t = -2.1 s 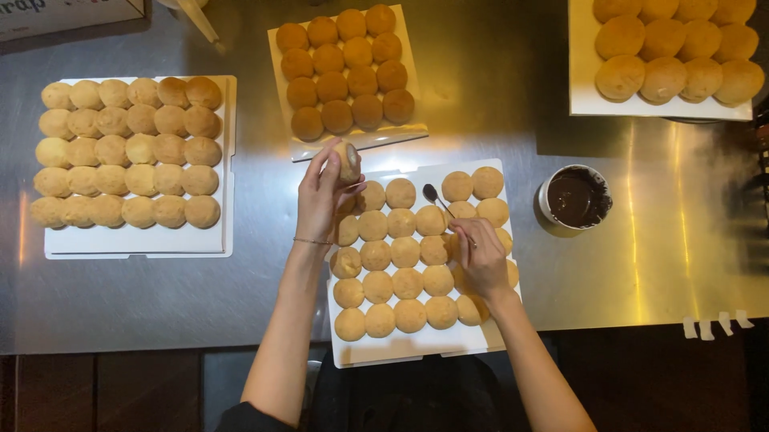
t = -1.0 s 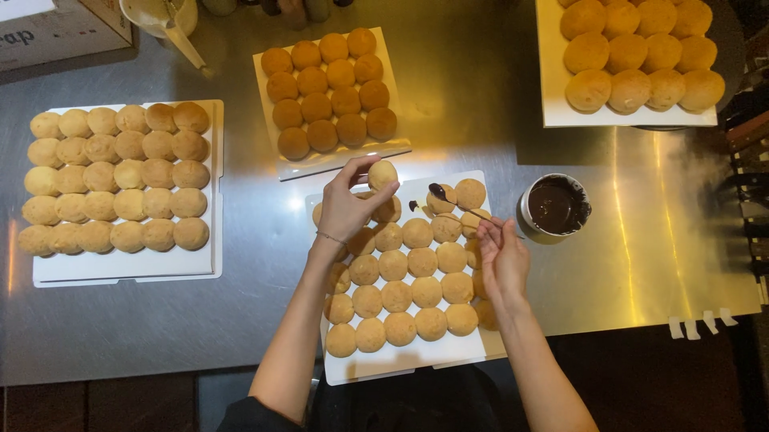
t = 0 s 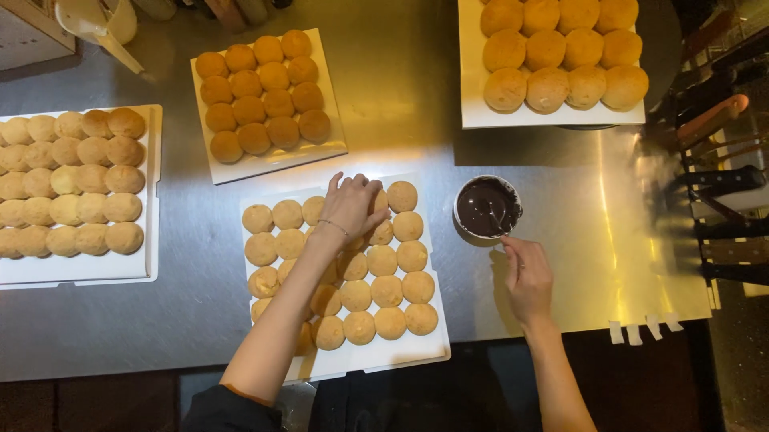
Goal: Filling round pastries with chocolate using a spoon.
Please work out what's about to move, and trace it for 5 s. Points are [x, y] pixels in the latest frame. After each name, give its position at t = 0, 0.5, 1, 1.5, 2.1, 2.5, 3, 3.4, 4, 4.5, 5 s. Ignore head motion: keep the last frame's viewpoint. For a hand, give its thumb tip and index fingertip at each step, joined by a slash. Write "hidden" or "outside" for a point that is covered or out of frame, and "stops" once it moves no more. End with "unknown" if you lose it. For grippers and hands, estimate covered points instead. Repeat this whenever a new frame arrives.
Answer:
long metal spoon: [500, 228] [533, 232] [522, 219] [390, 211] [407, 206] [427, 206] [489, 211] [536, 224] [528, 220] [528, 224] [538, 224]
round golden pastry: [376, 200] [378, 198] [299, 158] [262, 172] [285, 170] [323, 167] [375, 193] [380, 196] [374, 192] stops
left hand: [390, 206]/[380, 185] [387, 213]/[381, 185] [274, 151]/[314, 150] [242, 170]/[274, 165] [293, 177]/[292, 155] [338, 178]/[325, 152] [387, 205]/[381, 176] [390, 206]/[385, 184] [413, 200]/[401, 174] [411, 198]/[398, 174] [413, 206]/[429, 186]
right hand: [517, 246]/[513, 236] [576, 248]/[556, 241] [552, 242]/[541, 238] [403, 227]/[400, 222] [423, 221]/[420, 218] [474, 215]/[458, 216] [531, 230]/[513, 229] [579, 239]/[555, 233] [555, 235]/[542, 227] [567, 239]/[545, 233] [579, 236]/[555, 231]

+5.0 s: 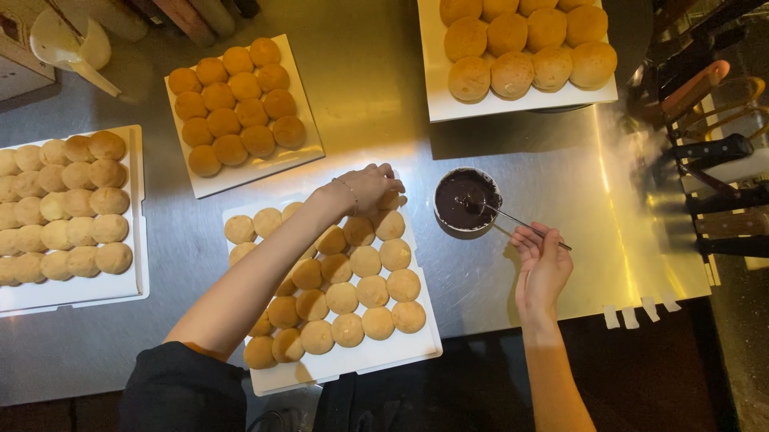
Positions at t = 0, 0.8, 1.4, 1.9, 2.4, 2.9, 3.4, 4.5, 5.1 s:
long metal spoon: [517, 221] [521, 225] [406, 207] [414, 207] [457, 203] [529, 226] stops
round golden pastry: [387, 196] [383, 157] [268, 189] [270, 189] [297, 180] [389, 190] stops
left hand: [390, 210]/[405, 189] [385, 185]/[396, 154] [227, 190]/[275, 177] [250, 193]/[271, 177] [293, 191]/[286, 166] [394, 207]/[386, 172] [364, 204]/[354, 181] [309, 188]/[302, 166] [236, 373]/[256, 362]
right hand: [558, 231]/[534, 227] [560, 238]/[538, 232] [406, 227]/[403, 220] [408, 224]/[405, 221] [485, 206]/[466, 205] [494, 247]/[487, 256] [381, 193]/[391, 173] [389, 196]/[404, 183] [444, 322]/[448, 308]

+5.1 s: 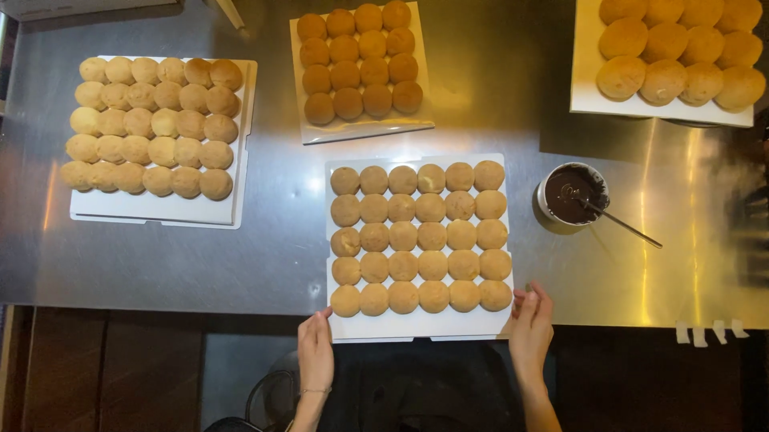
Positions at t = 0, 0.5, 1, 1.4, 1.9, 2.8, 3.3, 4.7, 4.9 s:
long metal spoon: [618, 221] [618, 221] [618, 221] [618, 221] [618, 221] [618, 221] [592, 229] [578, 223] [571, 230]
white board of pastries: [419, 250] [406, 262] stops
round golden pastry: [345, 210] [345, 210] [345, 210] [345, 210] [345, 210] [345, 210] [331, 222] [256, 238] [261, 246]
round cracked pastry: [345, 241] [345, 241] [325, 250] [335, 249] [327, 260] [330, 255] [337, 269] stops
left hand: [318, 317]/[328, 311] [304, 321]/[299, 307] [336, 259]/[310, 240] [347, 262]/[317, 237] [339, 271]/[318, 252] [340, 267]/[318, 246] [344, 235]/[322, 215] [237, 256]/[263, 232] [232, 266]/[263, 241]
right hand: [530, 295]/[528, 285] [535, 304]/[527, 289] [552, 287]/[535, 276] [548, 280]/[534, 272] [551, 275]/[540, 268] [553, 277]/[545, 270] [615, 237]/[602, 230] [597, 241]/[594, 239] [619, 258]/[589, 256]

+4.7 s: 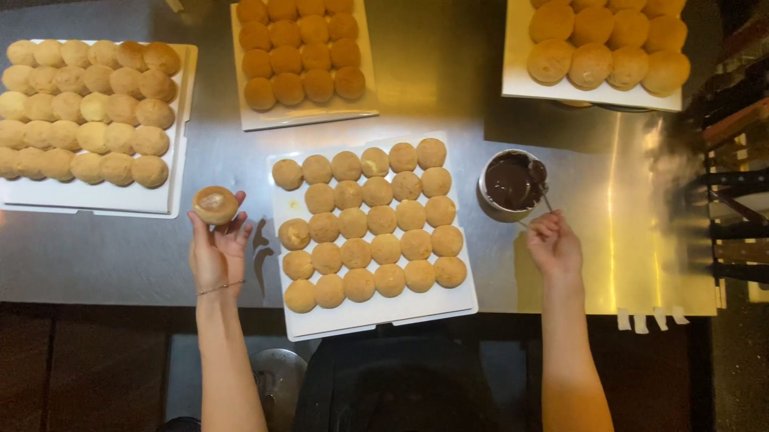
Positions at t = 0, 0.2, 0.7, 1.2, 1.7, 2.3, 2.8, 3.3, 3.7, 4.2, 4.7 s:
long metal spoon: [547, 202] [512, 203] [242, 243] [246, 245] [316, 220] [367, 217] [519, 224] [522, 204] [542, 206] [565, 188] [278, 267]
round golden pastry: [215, 205] [208, 217] [222, 225] [229, 223] [227, 213] [278, 211] [284, 200] stops
round cracked pastry: [294, 234] [294, 234] [294, 234] [294, 234] [294, 234] [294, 234] [294, 234] [288, 223] [250, 220] [225, 234] [221, 246]
left hand: [186, 213]/[217, 194] [182, 224]/[218, 204] [205, 229]/[239, 217] [212, 226]/[238, 210] [221, 219]/[231, 206] [290, 217]/[267, 205] [269, 216]/[263, 208] [303, 234]/[274, 208] [237, 219]/[250, 212] [232, 241]/[230, 220] [219, 249]/[229, 236]
right hand: [561, 215]/[558, 212] [569, 216]/[540, 215] [285, 251]/[285, 248] [287, 252]/[289, 248] [380, 222]/[364, 223] [415, 230]/[403, 230] [573, 248]/[547, 235] [532, 215]/[524, 211] [578, 226]/[560, 216] [580, 212]/[579, 205] [326, 272]/[323, 268]

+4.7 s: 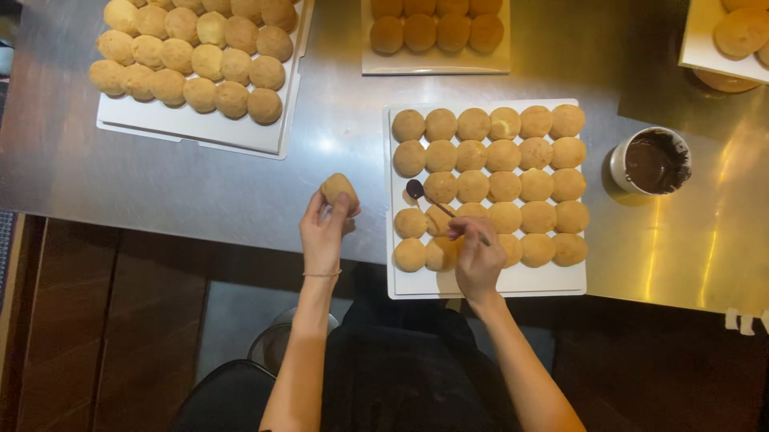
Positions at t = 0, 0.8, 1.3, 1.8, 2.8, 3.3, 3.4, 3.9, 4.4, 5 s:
long metal spoon: [445, 210] [427, 218] [446, 202] [528, 201] [668, 187] [629, 179] [652, 171] [444, 251] [418, 254] [442, 232]
round cracked pastry: [339, 192] [347, 194] [354, 185] [377, 188] [391, 186] stops
round golden pastry: [410, 223] [410, 223] [410, 223] [410, 223] [387, 218] [333, 206] [332, 208] [352, 217] stops
left hand: [341, 194]/[340, 184] [348, 202]/[346, 187] [358, 193]/[347, 176] [390, 192]/[367, 178] [406, 229]/[387, 199] [320, 214]/[344, 201] [320, 217]/[340, 201] [342, 221]/[348, 204] [340, 223]/[352, 211] [353, 227]/[345, 212]
right hand: [472, 224]/[460, 221] [441, 239]/[437, 232] [493, 216]/[473, 215] [575, 220]/[556, 220] [717, 203]/[682, 194] [633, 200]/[638, 191] [661, 193]/[663, 187] [476, 272]/[465, 263] [424, 273]/[425, 268] [504, 249]/[479, 245]

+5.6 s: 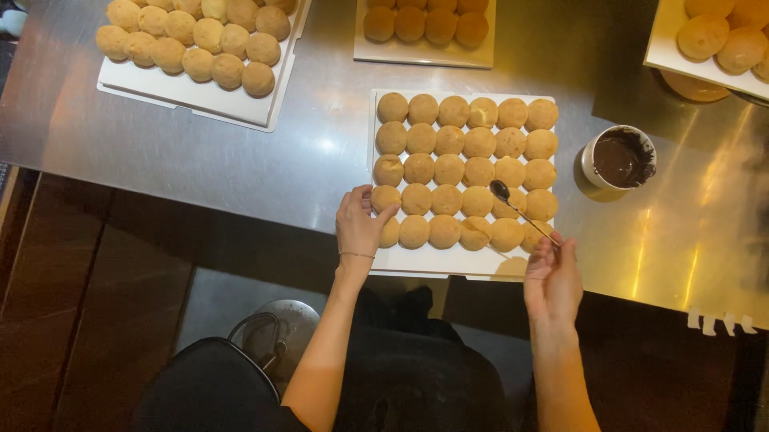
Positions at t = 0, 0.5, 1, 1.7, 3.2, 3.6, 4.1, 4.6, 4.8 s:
long metal spoon: [526, 217] [665, 181] [666, 184] [634, 190] [403, 259] [427, 246] [502, 246] [651, 211] [631, 189]
round golden pastry: [387, 232] [387, 232] [391, 215] [377, 221] [305, 232] [335, 232] [374, 225] [380, 225] [385, 223]
left hand: [399, 206]/[374, 189] [413, 237]/[382, 196] [405, 229]/[388, 198] [398, 230]/[376, 205] [302, 242]/[307, 222] [340, 246]/[325, 220] [385, 246]/[363, 214] [388, 247]/[364, 212] [402, 245]/[382, 202]
right hand: [574, 242]/[554, 237] [695, 202]/[670, 196] [705, 199]/[677, 191] [645, 217]/[645, 205] [425, 280]/[416, 272] [461, 270]/[446, 265] [542, 273]/[525, 270] [701, 234]/[665, 223] [638, 200]/[628, 196]

